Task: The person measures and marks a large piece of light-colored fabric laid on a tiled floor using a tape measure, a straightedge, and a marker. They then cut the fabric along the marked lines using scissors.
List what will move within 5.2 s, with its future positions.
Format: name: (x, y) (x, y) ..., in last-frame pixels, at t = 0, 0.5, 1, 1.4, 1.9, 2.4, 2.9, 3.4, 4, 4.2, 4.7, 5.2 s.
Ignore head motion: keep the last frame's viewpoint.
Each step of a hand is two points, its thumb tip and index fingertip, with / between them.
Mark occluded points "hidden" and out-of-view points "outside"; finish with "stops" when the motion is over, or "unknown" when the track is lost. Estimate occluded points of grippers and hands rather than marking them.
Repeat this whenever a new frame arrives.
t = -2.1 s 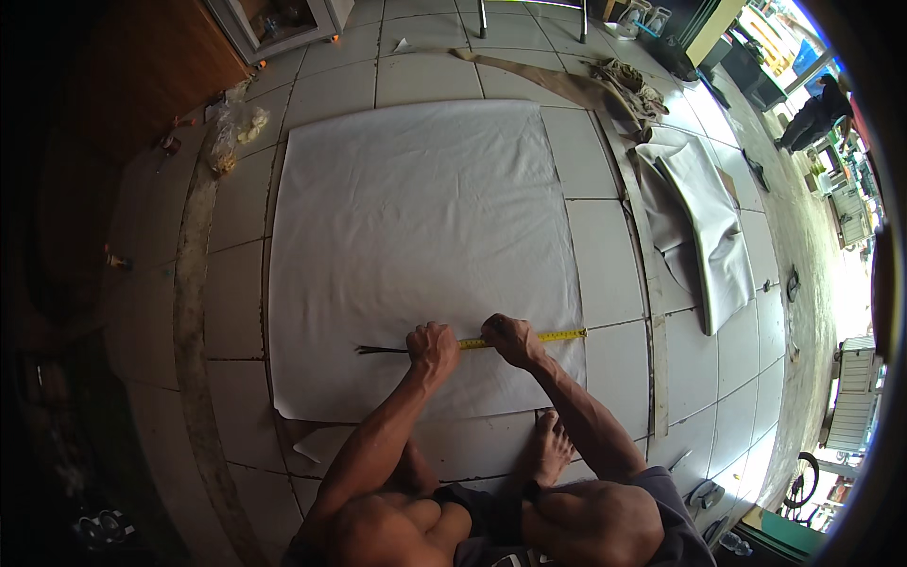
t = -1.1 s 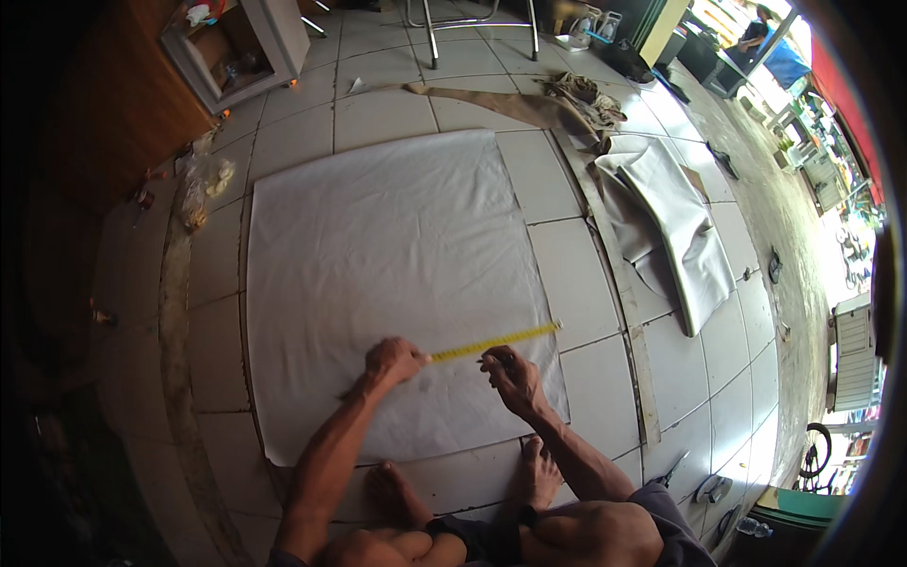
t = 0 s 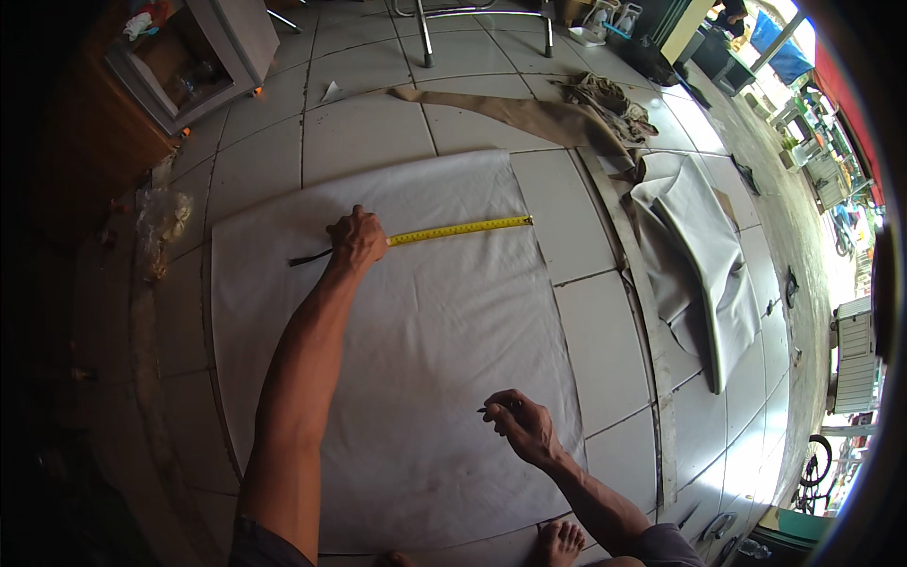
pink tape measure with yellow blade: (432, 232) (437, 233) (407, 241) (406, 240) (408, 240) (408, 239) (399, 244) (361, 256) (318, 266) (305, 271) stops
thin dark marker: (485, 410) (438, 292) (417, 220) (418, 222) (422, 218) (419, 216) (425, 214) (427, 217) (314, 244) (309, 252) (318, 237) (315, 239)
left hand: (381, 241)/(367, 233) (389, 242)/(370, 232) (377, 243)/(372, 237) (378, 242)/(374, 237) (381, 238)/(376, 236) (383, 244)/(374, 236) (365, 254)/(345, 252) (276, 279)/(257, 283) (284, 277)/(260, 273) stops
right hand: (491, 407)/(490, 405) (440, 285)/(442, 288) (411, 207)/(418, 218) (412, 214)/(417, 216) (419, 218)/(422, 218) (414, 216)/(419, 220) (425, 215)/(424, 208) (424, 208)/(425, 208) (306, 232)/(315, 239) (301, 244)/(308, 246) (313, 254)/(310, 247) (307, 251)/(309, 249)

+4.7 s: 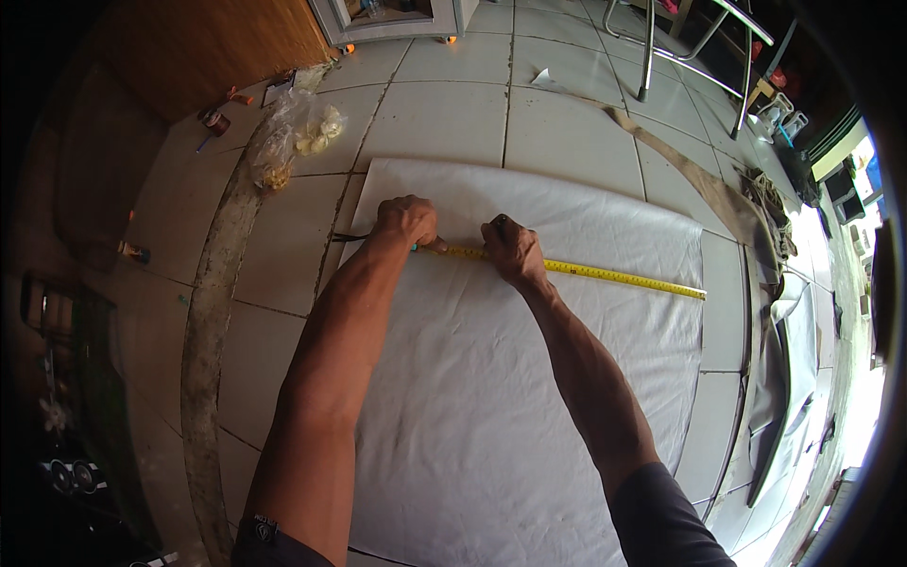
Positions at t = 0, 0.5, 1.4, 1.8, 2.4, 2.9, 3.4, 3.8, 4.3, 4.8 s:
pink tape measure with yellow blade: (468, 252) (467, 252) (534, 444) (506, 547) (492, 532) (494, 551) (484, 539) (416, 529) (411, 529) (408, 529)
thin dark marker: (499, 225) (498, 227) hidden hidden hidden hidden (540, 536) (431, 522) (436, 514) (438, 513)
left hand: (441, 250)/(416, 235) (440, 249)/(416, 231) (430, 399)/(402, 391) (381, 512)/(366, 502) (372, 504)/(352, 492) (375, 503)/(351, 493) (382, 509)/(356, 506) stops
right hand: (486, 241)/(486, 232) (483, 235)/(486, 234) (586, 450)/(590, 430) (549, 560)/(556, 537) unknown

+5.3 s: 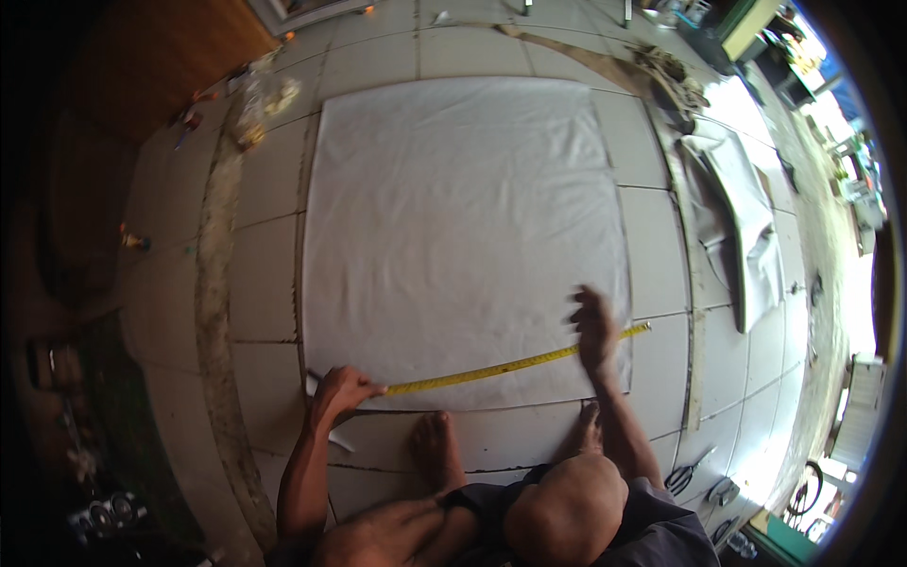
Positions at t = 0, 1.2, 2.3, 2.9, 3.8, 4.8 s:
pink tape measure with yellow blade: (475, 374) (385, 460) stops
thin dark marker: hidden (561, 334) (528, 359) (518, 369) stops
long metal straightedge: (692, 262) (547, 214) (510, 217) stops
left hand: (381, 392)/(366, 393) (474, 298)/(470, 271) (509, 263)/(503, 232) (511, 269)/(510, 241) (512, 275)/(512, 243) unknown
right hand: (585, 309)/(579, 290) (534, 362)/(555, 328) (494, 401)/(519, 357) (495, 410)/(511, 364) (501, 411)/(514, 369) (503, 411)/(516, 367)

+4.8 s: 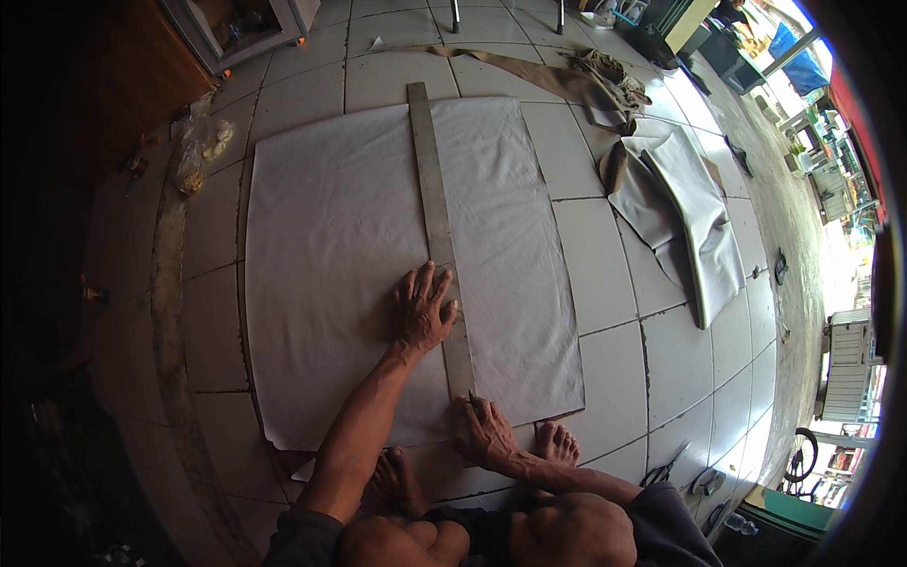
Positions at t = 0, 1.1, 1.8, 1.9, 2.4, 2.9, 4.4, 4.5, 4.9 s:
thin dark marker: (472, 401) (468, 395) (448, 133) (445, 125) (437, 118) (472, 337) (492, 421) (492, 402) (491, 401)
long metal straightedge: (441, 248) (439, 258) (438, 225) (438, 224) (438, 220) (441, 251) (433, 275) (413, 258) (375, 267)
right hand: (458, 440)/(464, 396) (467, 422)/(458, 398) (450, 123)/(452, 123) (446, 116)/(449, 116) (436, 117)/(438, 119) (480, 352)/(472, 334) (492, 438)/(486, 422) (499, 417)/(492, 404) (497, 414)/(491, 402)

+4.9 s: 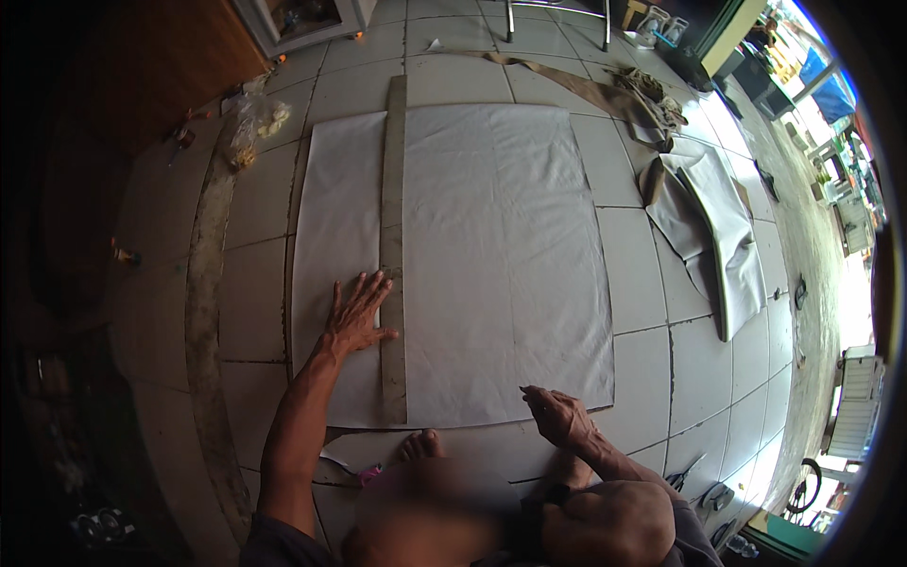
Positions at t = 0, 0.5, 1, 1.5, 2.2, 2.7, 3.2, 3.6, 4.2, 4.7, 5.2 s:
thin dark marker: (527, 390) (526, 377) (506, 384) (512, 377) (504, 379) (464, 391) (551, 306) (589, 267) (442, 410) (449, 410) (452, 412)
long metal straightedge: (425, 253) (379, 259) (384, 258) (389, 257) hidden hidden (393, 256) (425, 244) (423, 249) (424, 246) (425, 237)
large flat white fabric sheet: (453, 258) (453, 258) (453, 258) (453, 258) (453, 258) (453, 258) (459, 256) (482, 242) stops
right hand: (532, 404)/(527, 392) (534, 390)/(526, 379) (515, 397)/(505, 386) (517, 388)/(511, 377) (509, 391)/(505, 381) (476, 407)/(462, 397) (525, 341)/(540, 307) (569, 298)/(581, 271) (460, 435)/(440, 415) (466, 436)/(445, 416) (469, 436)/(447, 417)

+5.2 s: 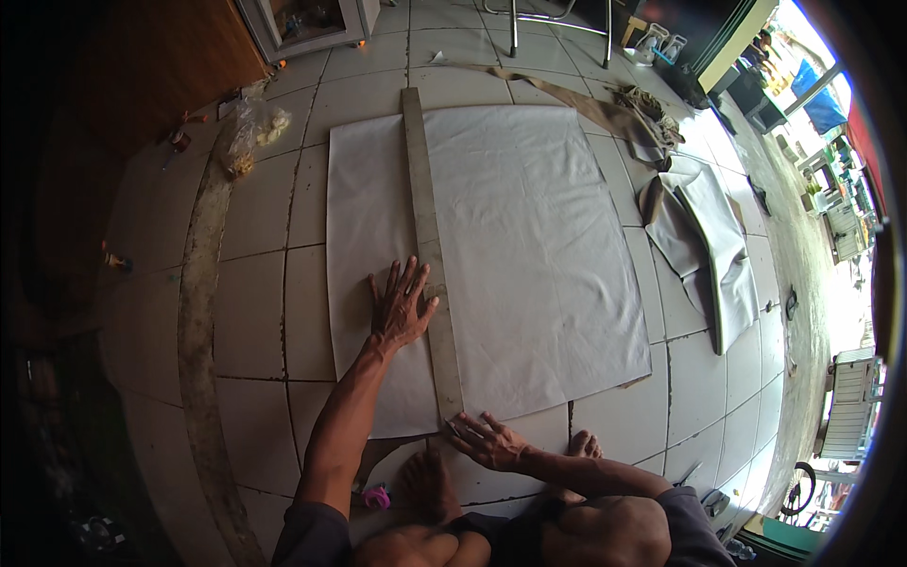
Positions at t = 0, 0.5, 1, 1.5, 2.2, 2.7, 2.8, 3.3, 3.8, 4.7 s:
thin dark marker: (455, 430) (453, 431) (454, 431) (454, 430) (441, 184) (423, 115) (423, 117) (454, 313) (468, 407) hidden
long metal straightedge: (429, 255) (428, 253) (427, 251) (427, 253) (423, 238) (424, 216) (424, 216) (429, 251) (430, 263) (347, 241)
left hand: (434, 302)/(426, 267) (433, 289)/(426, 258) (432, 289)/(426, 258) (433, 287)/(426, 259) (435, 296)/(429, 261) (439, 303)/(433, 267) (440, 303)/(433, 268) (438, 295)/(431, 255) (436, 287)/(430, 251) (399, 321)/(386, 297)
right hand: (472, 453)/(450, 435) (473, 455)/(450, 437) (472, 454)/(449, 436) (471, 452)/(450, 436) (445, 191)/(445, 186) (420, 113)/(426, 118) (421, 119)/(426, 123) (462, 330)/(456, 311) (479, 433)/(469, 406) (573, 459)/(583, 442)

